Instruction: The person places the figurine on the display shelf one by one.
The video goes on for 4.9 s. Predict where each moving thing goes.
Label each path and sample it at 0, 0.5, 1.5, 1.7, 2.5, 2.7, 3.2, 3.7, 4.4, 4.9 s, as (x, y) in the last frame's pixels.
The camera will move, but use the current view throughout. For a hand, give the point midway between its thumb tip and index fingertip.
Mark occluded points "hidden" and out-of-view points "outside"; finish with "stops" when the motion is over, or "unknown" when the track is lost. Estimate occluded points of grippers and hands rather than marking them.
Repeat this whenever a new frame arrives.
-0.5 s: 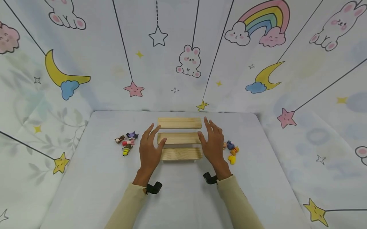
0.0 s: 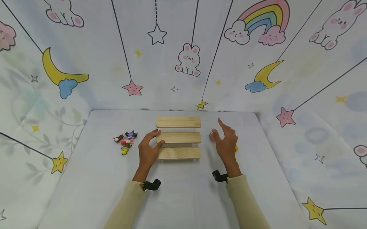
pink figurine with green and white hat: (212, 136) (212, 136) (212, 136) (213, 136) (210, 137) (211, 136) (208, 125) (205, 117) (195, 117) (194, 118)
right hand: (217, 124) (222, 127) (217, 133) (217, 134) (212, 136) (210, 134) (208, 125) (206, 117) (195, 117) (194, 117)

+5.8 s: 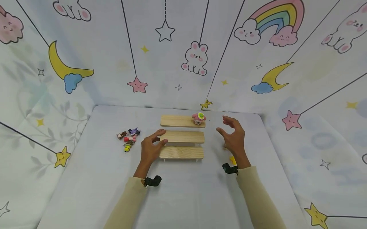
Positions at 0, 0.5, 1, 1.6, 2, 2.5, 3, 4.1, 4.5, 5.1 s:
small beige figurine: hidden (226, 147) (226, 147) (226, 147) (224, 143) (216, 136) (204, 135) (200, 137) stops
right hand: (221, 122) (228, 136) (228, 142) (226, 146) (224, 142) (215, 135) (204, 134) (199, 135) (200, 135) (209, 137)

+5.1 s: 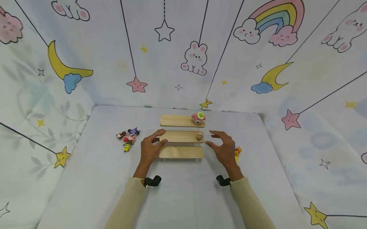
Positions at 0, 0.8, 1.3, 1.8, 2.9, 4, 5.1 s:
blue donkey figurine: (231, 147) (231, 147) (231, 147) (227, 147) (220, 147) (212, 149) (199, 153)
right hand: (209, 137) (233, 140) (237, 143) (229, 145) (219, 147) (212, 149) (198, 153)

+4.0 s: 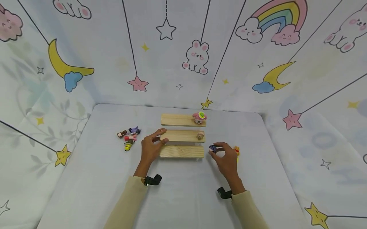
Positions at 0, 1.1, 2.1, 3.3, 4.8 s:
blue donkey figurine: (213, 149) (200, 152) stops
Winnie the Pooh figurine: (237, 151) (237, 151) (237, 151) (235, 151) (234, 142)
right hand: (213, 149) (198, 153) (234, 147) (241, 149) (236, 141)

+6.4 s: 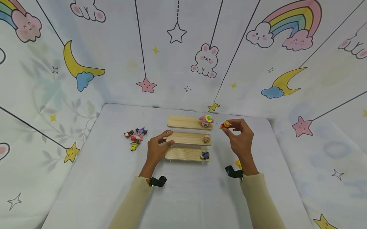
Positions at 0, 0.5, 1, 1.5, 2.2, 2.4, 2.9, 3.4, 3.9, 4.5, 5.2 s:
Winnie the Pooh figurine: (225, 125) (220, 118) (211, 114) (199, 113) (192, 117) (191, 118) stops
right hand: (228, 124) (222, 117) (213, 112) (200, 112) (190, 118) (189, 118) (188, 121) (189, 120) (197, 113) (222, 120) (239, 137)

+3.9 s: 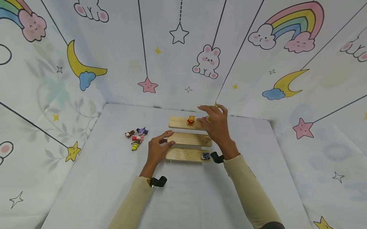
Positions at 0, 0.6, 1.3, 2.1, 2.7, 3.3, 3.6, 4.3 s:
yellow duck figurine: (242, 165) (242, 165) (242, 165) (242, 165) (240, 165) (239, 152) (234, 147) (221, 138)
right hand: (199, 113) (223, 120) (240, 138) (245, 159) (241, 165) (239, 151) (235, 146) (222, 136)

